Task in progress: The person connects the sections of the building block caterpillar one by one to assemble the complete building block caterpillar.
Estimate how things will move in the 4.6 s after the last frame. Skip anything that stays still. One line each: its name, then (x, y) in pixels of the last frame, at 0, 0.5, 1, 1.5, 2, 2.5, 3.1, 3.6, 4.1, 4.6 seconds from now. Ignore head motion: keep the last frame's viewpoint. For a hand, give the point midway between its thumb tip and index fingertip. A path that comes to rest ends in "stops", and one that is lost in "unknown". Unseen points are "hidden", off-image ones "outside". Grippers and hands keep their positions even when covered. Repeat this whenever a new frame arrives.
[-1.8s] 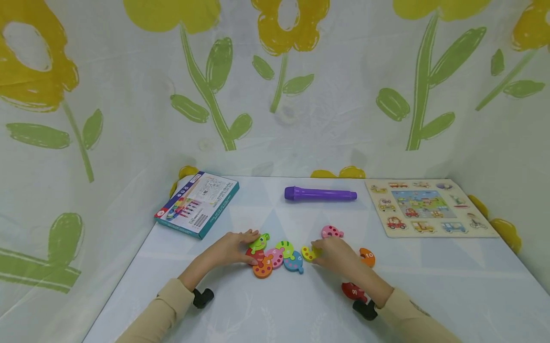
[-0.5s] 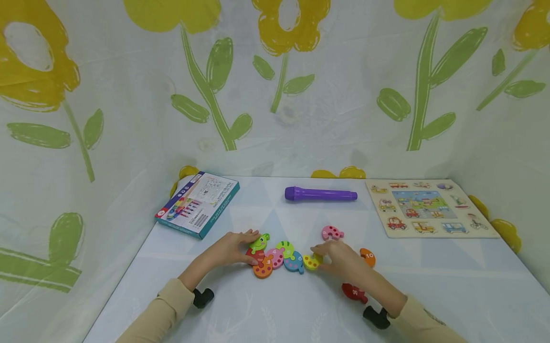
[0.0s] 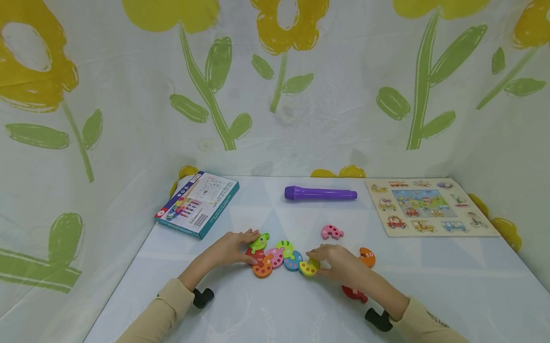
right hand: (309, 268) (304, 272) (303, 273) (302, 270) (306, 268) (315, 261) (324, 255) (329, 251) (341, 260) (347, 277)

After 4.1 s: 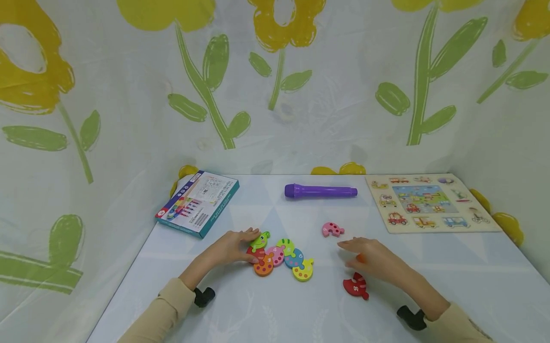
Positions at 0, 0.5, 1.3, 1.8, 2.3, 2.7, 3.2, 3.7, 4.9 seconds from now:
red striped caterpillar block: (356, 286) (356, 286) (354, 286) (351, 285) (350, 283) (345, 277) (337, 267) (329, 263) (315, 261)
right hand: (341, 258) (347, 274) (354, 290) (342, 289) (342, 289) (339, 282) (331, 271) (323, 266) (310, 265)

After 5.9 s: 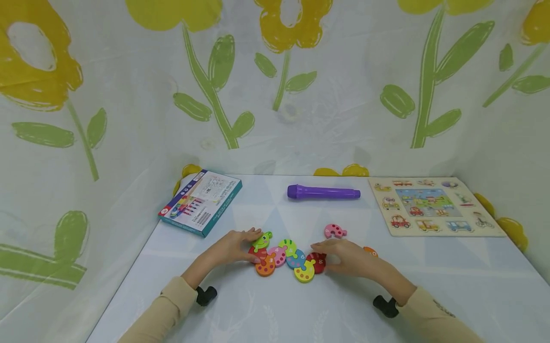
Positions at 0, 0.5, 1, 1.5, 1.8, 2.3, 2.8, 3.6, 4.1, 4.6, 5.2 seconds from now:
pink dotted caterpillar block: (335, 231) (335, 231) (335, 231) (334, 231) (335, 231) (335, 231) (336, 233) (337, 242) (332, 247) (329, 250) (327, 252)
right hand: (316, 260) (328, 252) (335, 244) (333, 237) (333, 234) (331, 235) (334, 237) (336, 245) (331, 252) (328, 255) (326, 258)

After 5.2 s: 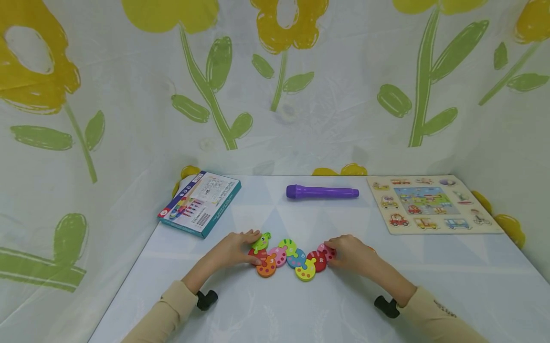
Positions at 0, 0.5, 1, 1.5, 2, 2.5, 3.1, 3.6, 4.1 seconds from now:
orange caterpillar tail block: (368, 257) (368, 257) (368, 257) (368, 257) (368, 255) (362, 258) (345, 260) (340, 259) (338, 258)
right hand: (326, 258) (329, 256) (345, 254) (360, 256) (366, 260) (359, 262) (343, 264) (337, 263) (337, 263)

